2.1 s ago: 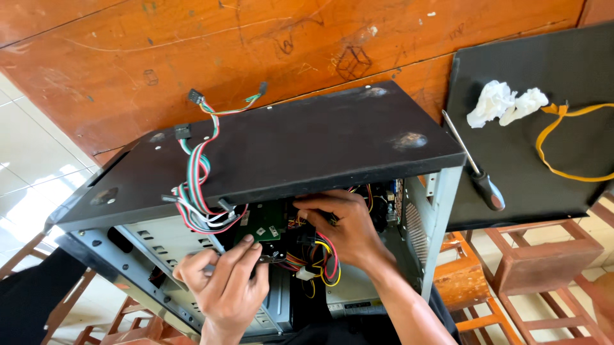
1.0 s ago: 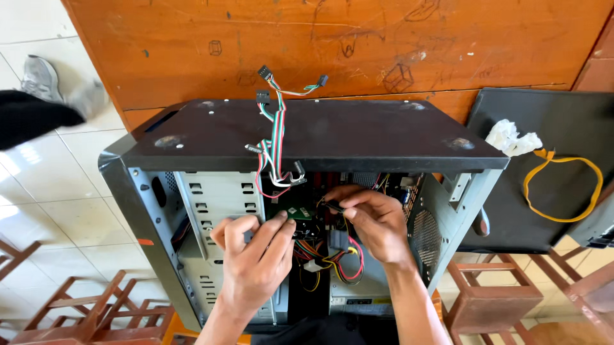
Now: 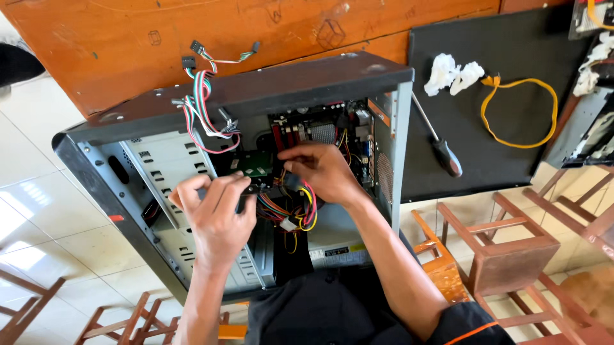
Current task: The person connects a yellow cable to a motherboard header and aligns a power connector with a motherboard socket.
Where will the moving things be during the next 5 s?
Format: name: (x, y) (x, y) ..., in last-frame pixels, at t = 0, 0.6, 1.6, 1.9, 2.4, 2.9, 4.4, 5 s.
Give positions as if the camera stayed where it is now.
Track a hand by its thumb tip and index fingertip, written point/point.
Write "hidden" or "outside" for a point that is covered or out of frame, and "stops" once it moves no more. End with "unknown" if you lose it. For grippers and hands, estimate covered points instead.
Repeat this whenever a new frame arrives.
bundle of red, yellow and black power cables: (293, 203) (291, 204) (294, 199) (294, 198) (293, 195) (291, 197) (281, 172) (287, 167)
left hand: (241, 182)/(249, 184) (240, 186)/(250, 186) (232, 176)/(245, 180) (237, 171)/(244, 179) (238, 171)/(243, 180) (235, 175)/(245, 180) (254, 168)/(244, 165) (250, 149)/(247, 147)
right hand: (283, 165)/(276, 155) (292, 160)/(293, 147) (283, 159)/(277, 153) (284, 157)/(276, 152) (279, 156)/(273, 151) (276, 157)/(270, 154) (280, 145)/(287, 147) (285, 136)/(291, 135)

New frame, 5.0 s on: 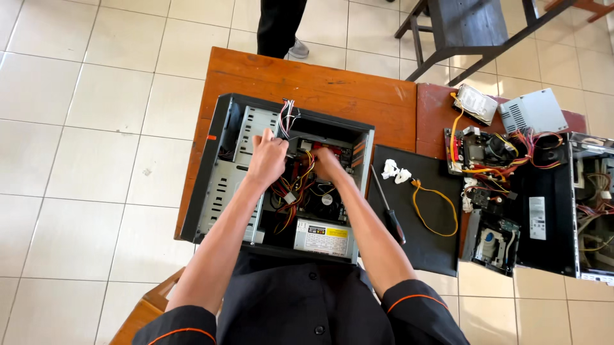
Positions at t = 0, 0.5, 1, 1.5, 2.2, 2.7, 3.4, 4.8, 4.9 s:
bundle of red, yellow and black power cables: (295, 184) (293, 186) (293, 188) (290, 190) (303, 192) (299, 196) (296, 194) (269, 186) (270, 186)
left hand: (282, 158)/(283, 153) (277, 163)/(284, 147) (278, 161)/(282, 159) (279, 163)/(283, 161) (292, 221)/(294, 204) (282, 225)/(284, 224) (298, 224)/(296, 204) (265, 181)/(267, 183) (264, 183)/(268, 183)
right hand: (304, 160)/(306, 163) (309, 164)/(305, 157) (302, 168)/(303, 168) (301, 169)/(302, 170) (330, 192)/(332, 181) (332, 196)/(336, 183) (314, 201)/(322, 194) (299, 221)/(299, 208) (296, 232)/(299, 212)

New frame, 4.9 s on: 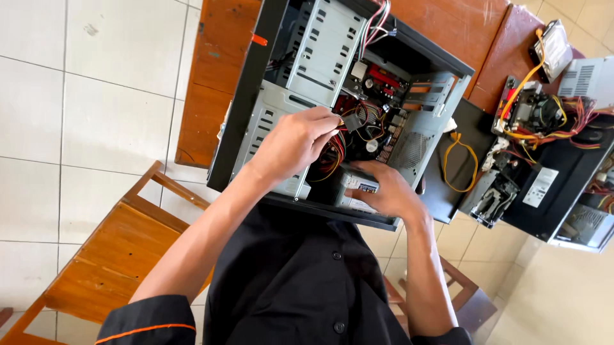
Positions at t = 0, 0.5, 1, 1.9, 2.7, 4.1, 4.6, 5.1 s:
bundle of red, yellow and black power cables: (341, 139) (343, 136) (339, 137) (364, 135) (360, 140) (363, 149) (363, 148) (364, 142)
left hand: (333, 133)/(339, 135) (327, 142)/(324, 142) (328, 157)/(333, 152) (321, 158)/(320, 148) (341, 135)/(345, 137) (329, 176)/(354, 146) (336, 165)/(338, 161) (326, 156)/(326, 147)
right hand: (349, 192)/(350, 164) (404, 163)/(406, 148) (375, 119)/(368, 106) (431, 105)/(410, 96) (402, 116)/(392, 111) (344, 142)/(338, 138) (371, 146)/(361, 140) (390, 161)/(382, 147)

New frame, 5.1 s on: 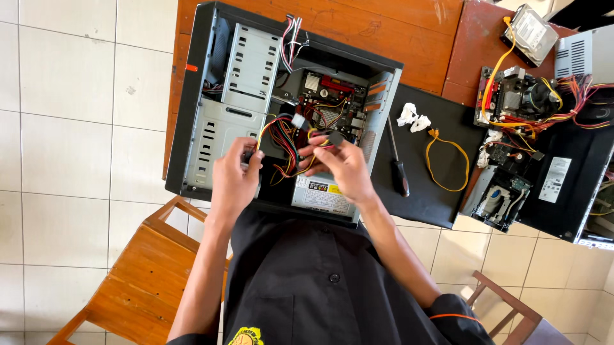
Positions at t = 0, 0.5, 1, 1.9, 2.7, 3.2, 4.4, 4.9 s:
bundle of red, yellow and black power cables: (290, 139) (286, 149) (290, 151) (310, 131) (295, 142) (297, 146) (308, 142) (318, 131)
left hand: (256, 155)/(256, 147) (253, 173)/(254, 154) (235, 171)/(238, 157) (293, 158)/(298, 143) (238, 165)/(241, 150) (275, 179)/(272, 164) (326, 180)/(329, 176) (326, 162)/(324, 158)
right hand: (316, 154)/(309, 142) (276, 195)/(267, 188) (331, 123)/(343, 105) (365, 126)/(365, 110) (372, 128)/(368, 116) (344, 150)/(338, 135) (334, 167)/(327, 146) (322, 168)/(324, 155)

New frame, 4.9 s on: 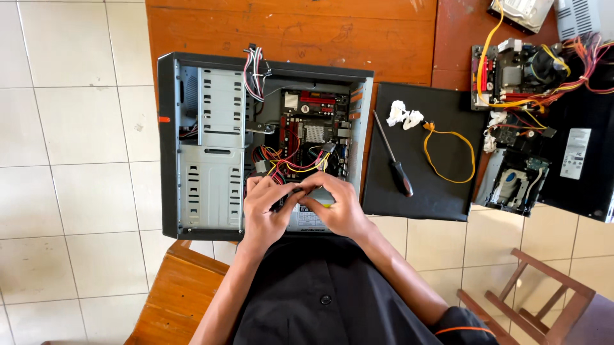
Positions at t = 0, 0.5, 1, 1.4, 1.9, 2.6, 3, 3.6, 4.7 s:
bundle of red, yellow and black power cables: (290, 163) (285, 160) (284, 160) (271, 170) (267, 177) (268, 180) (268, 182) (266, 175) (282, 173)
left hand: (303, 192)/(299, 189) (292, 186)/(304, 185) (290, 187)/(302, 185) (245, 190)/(245, 169) (246, 197)/(236, 188) (253, 200)/(250, 195) (229, 193)/(224, 191) (203, 190)/(199, 185) (226, 180)/(255, 162)
right hand: (301, 197)/(298, 186) (301, 191)/(305, 189) (302, 192)/(306, 191) (318, 171)/(322, 165) (266, 225)/(266, 215) (280, 220)/(277, 211) (281, 245)/(277, 240) (298, 158)/(297, 153) (423, 157)/(409, 151)

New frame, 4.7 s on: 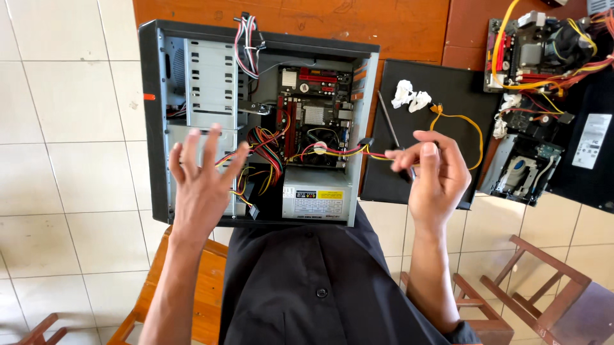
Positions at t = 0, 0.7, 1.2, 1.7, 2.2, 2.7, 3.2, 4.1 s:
bundle of red, yellow and black power cables: (273, 158) (271, 164) (279, 163) (279, 151) (284, 144) (277, 151) (264, 159) (267, 165)
left hand: (215, 164)/(245, 145) (264, 183)/(263, 193) (268, 155)/(272, 145) (268, 196)/(267, 202) (261, 182)/(260, 179) (251, 184)/(255, 177) (200, 180)/(201, 173) (205, 193)/(213, 183)
right hand: (427, 143)/(412, 137) (307, 175)/(303, 169) (290, 177)/(292, 159) (302, 144)/(296, 153) (304, 144)/(296, 152) (298, 158)/(290, 155) (303, 163)/(301, 160) (306, 166)/(304, 142)

